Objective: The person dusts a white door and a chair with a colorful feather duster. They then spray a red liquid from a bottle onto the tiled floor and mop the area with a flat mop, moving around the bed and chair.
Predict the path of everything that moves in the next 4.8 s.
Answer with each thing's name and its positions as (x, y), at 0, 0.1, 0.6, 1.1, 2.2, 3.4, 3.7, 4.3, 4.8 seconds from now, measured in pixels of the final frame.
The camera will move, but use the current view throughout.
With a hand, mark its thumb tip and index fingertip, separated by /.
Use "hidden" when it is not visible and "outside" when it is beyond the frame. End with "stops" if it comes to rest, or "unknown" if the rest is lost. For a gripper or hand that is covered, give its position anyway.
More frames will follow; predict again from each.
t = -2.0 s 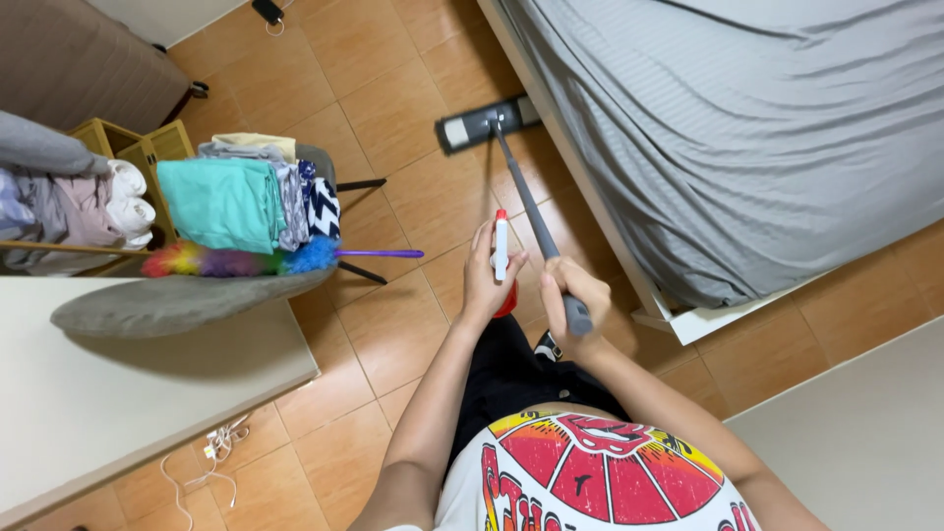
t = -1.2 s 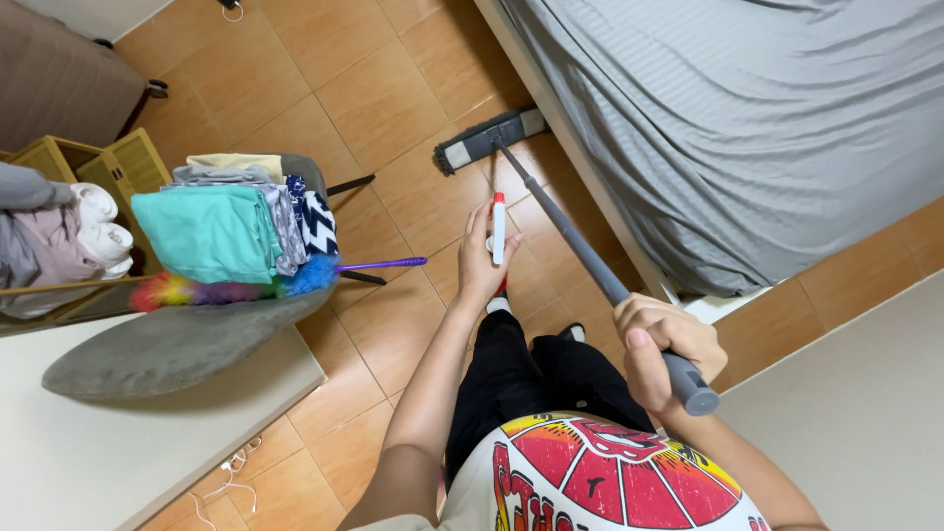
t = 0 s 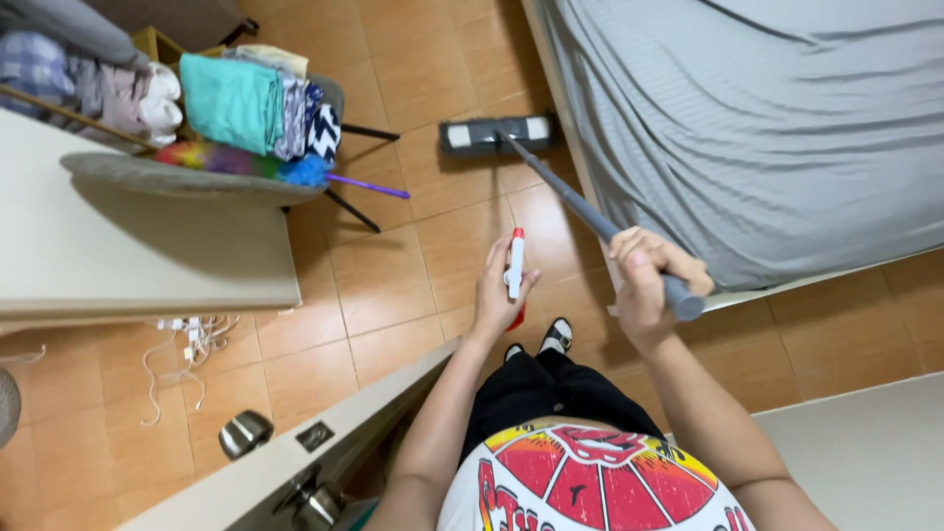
gray flat mop: (563, 192) (557, 216) (529, 263) (567, 256) (537, 326) (349, 261) (345, 233) (358, 227) (355, 272)
red spray bottle with white nozzle: (515, 288) (508, 292) (507, 334) (553, 346) (515, 348) (448, 293) (449, 230) (466, 245) (475, 260)
left hand: (538, 274)/(514, 234) (529, 278)/(506, 242) (529, 317)/(504, 283) (569, 326)/(537, 294) (475, 317)/(477, 329) (458, 255)/(410, 274) (431, 209)/(403, 230) (447, 237)/(423, 253) (457, 255)/(434, 268)
right hand: (628, 245)/(628, 267) (624, 259)/(630, 288) (554, 351)/(565, 363) (636, 340)/(646, 348) (676, 385)/(692, 384) (430, 243)/(455, 237) (455, 179)/(470, 179) (435, 168)/(460, 181) (451, 237)/(458, 235)

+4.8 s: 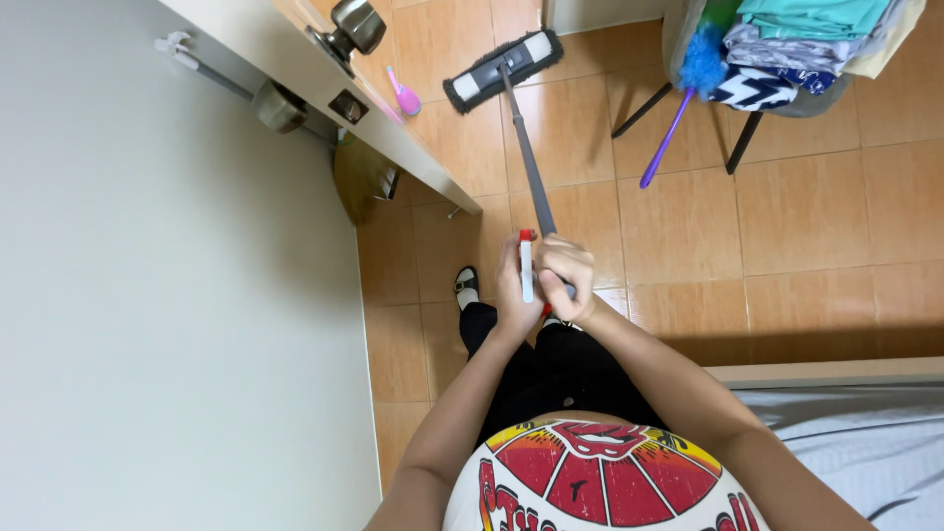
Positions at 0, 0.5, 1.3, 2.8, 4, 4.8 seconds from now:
gray flat mop: (528, 158) (511, 158) (567, 161) (304, 263) (139, 351) (182, 242)
red spray bottle with white nozzle: (531, 282) (514, 265) (553, 246) (369, 208) (325, 244) (295, 302)
white paneled door: (317, 77) (317, 77) (317, 77) outside (107, 59) (107, 59)
left hand: (541, 261)/(530, 234) (533, 250)/(514, 224) (572, 230)/(566, 213) (405, 186)/(381, 118) (357, 220)/(352, 198) (313, 276)/(302, 256)
right hand: (548, 278)/(552, 282) (516, 246)/(533, 267) (558, 271)/(561, 288) (324, 315)/(315, 349) (105, 437)/(173, 463) (190, 344)/(228, 344)

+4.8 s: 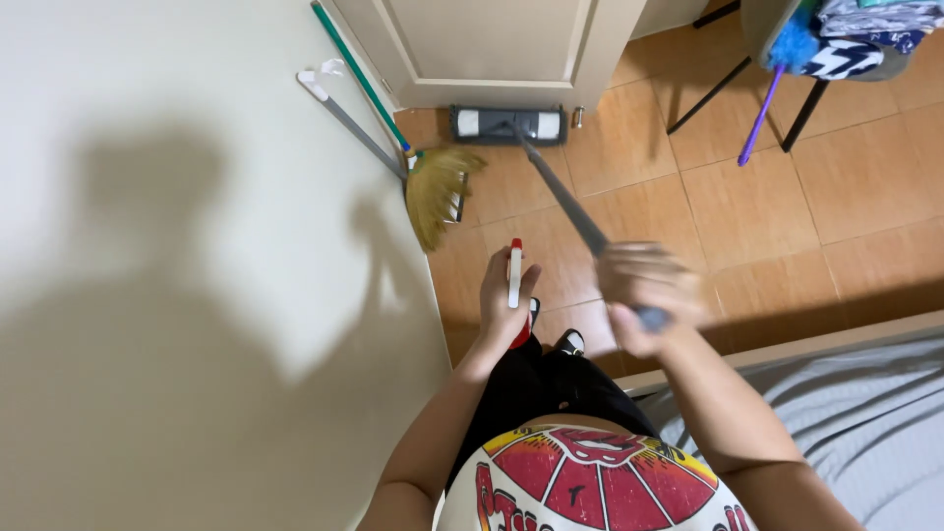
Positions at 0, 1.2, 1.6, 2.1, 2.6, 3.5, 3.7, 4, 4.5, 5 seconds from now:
gray flat mop: (568, 202) (574, 233) (577, 236) (593, 224) (560, 163) (566, 175) (571, 162) (572, 172) (593, 178) (616, 189)
red spray bottle with white nozzle: (518, 298) (526, 283) (529, 256) (523, 252) (529, 262) (523, 266) (525, 266) (535, 255) (544, 246) (544, 239)
left hand: (536, 268)/(518, 251) (529, 222)/(524, 227) (529, 188)/(525, 196) (532, 200)/(521, 203) (545, 218)/(530, 213) (530, 220)/(517, 217) (536, 221)/(520, 216) (545, 208)/(530, 203) (558, 197)/(542, 191) (560, 190)/(544, 182)
right hand: (609, 300)/(616, 303) (614, 323)/(622, 332) (617, 347)/(626, 357) (640, 329)/(641, 336) (570, 240)/(577, 245) (568, 251)/(579, 251) (585, 220)/(591, 224) (576, 221)/(580, 231) (597, 231)/(599, 237) (644, 235)/(643, 251)

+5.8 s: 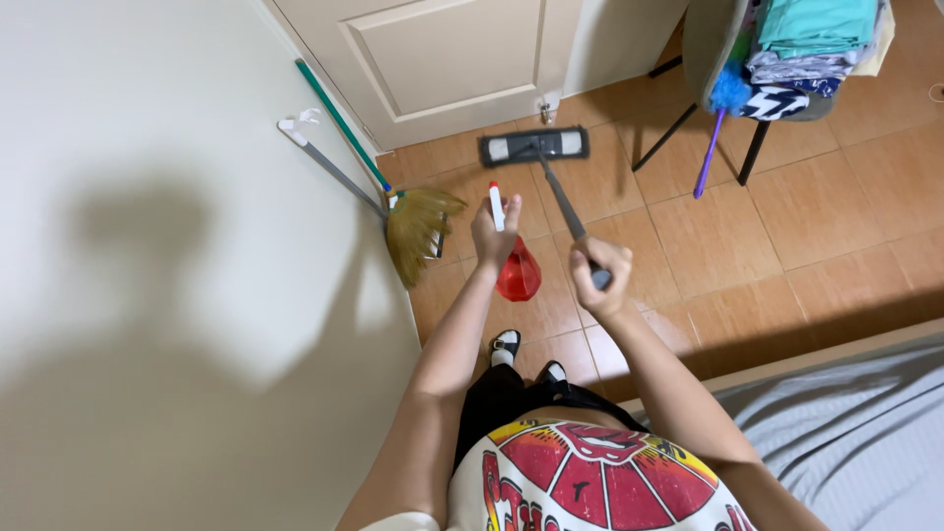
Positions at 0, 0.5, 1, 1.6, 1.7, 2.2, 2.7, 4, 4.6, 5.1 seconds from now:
gray flat mop: (565, 205) (569, 217) (580, 269) (574, 340) (571, 364) (522, 494) outside outside outside outside
red spray bottle with white nozzle: (512, 255) (503, 278) (501, 308) (510, 354) (510, 359) (490, 419) (490, 471) outside outside outside
left hand: (518, 199)/(507, 204) (495, 224)/(490, 234) (506, 262)/(494, 262) (521, 311)/(506, 304) (522, 317)/(507, 310) (507, 380)/(493, 366) (504, 431)/(489, 415) (505, 519)/(499, 517) outside outside
right hand: (578, 249)/(576, 258) (584, 274)/(587, 284) (596, 353)/(608, 369) (578, 439)/(591, 447) (585, 460)/(602, 467) outside outside outside outside outside

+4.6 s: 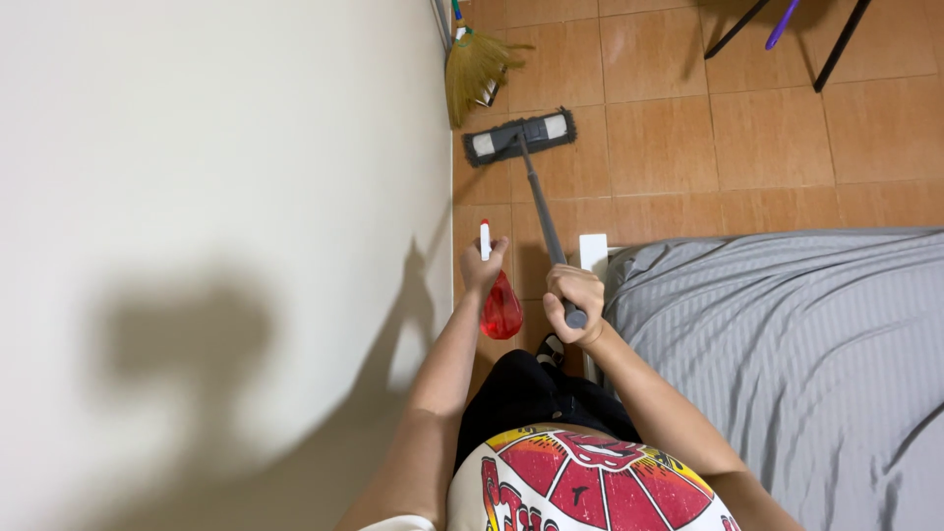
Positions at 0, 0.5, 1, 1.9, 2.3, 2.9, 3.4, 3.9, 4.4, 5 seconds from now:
gray flat mop: (543, 211) (553, 206) (551, 212) (552, 72) (611, 48) (634, 12) outside outside outside outside
red spray bottle with white nozzle: (497, 292) (510, 299) (512, 289) (526, 181) (538, 164) (593, 157) (683, 67) (761, 2) outside outside
left hand: (505, 239)/(498, 244) (523, 249)/(514, 253) (528, 241)/(521, 245) (558, 141)/(550, 145) (582, 135)/(574, 135) (621, 122)/(626, 119) (728, 55)/(732, 54) outside outside outside
right hand: (548, 293)/(561, 302) (577, 254)/(591, 273) (569, 283)/(577, 302) (528, 165)/(528, 175) (620, 136)/(611, 158) (617, 77)/(602, 99) outside outside outside outside

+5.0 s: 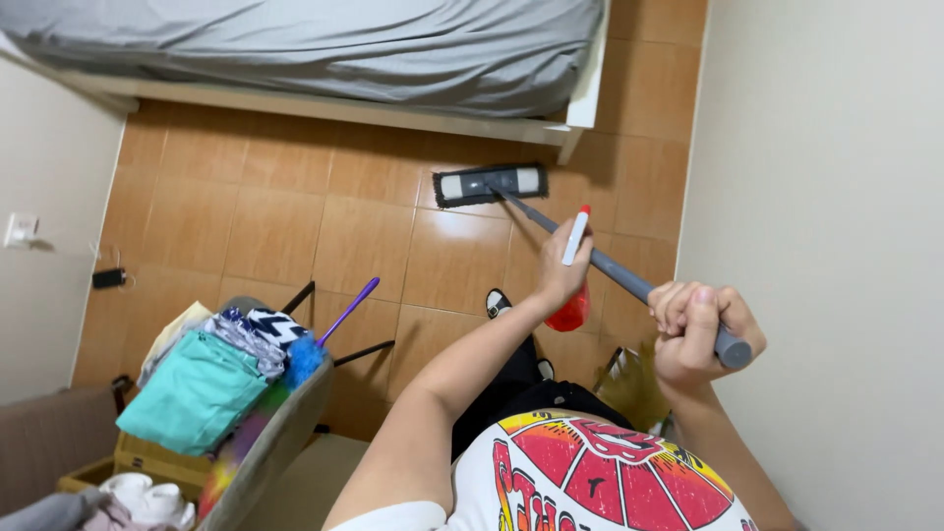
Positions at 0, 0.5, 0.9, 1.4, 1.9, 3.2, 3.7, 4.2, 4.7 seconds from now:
gray flat mop: (568, 240) (742, 371) (737, 336) (772, 113) outside outside outside outside outside
red spray bottle with white nozzle: (569, 286) (683, 369) (615, 308) (657, 180) (696, 10) outside outside outside outside
left hand: (589, 235)/(588, 231) (724, 325)/(722, 320) (656, 296)/(649, 285) (691, 138)/(675, 134) outside outside outside outside outside
right hand: (708, 287)/(702, 325) (825, 467)/(813, 483) (760, 462)/(751, 473) (766, 170)/(764, 185) outside outside outside outside outside

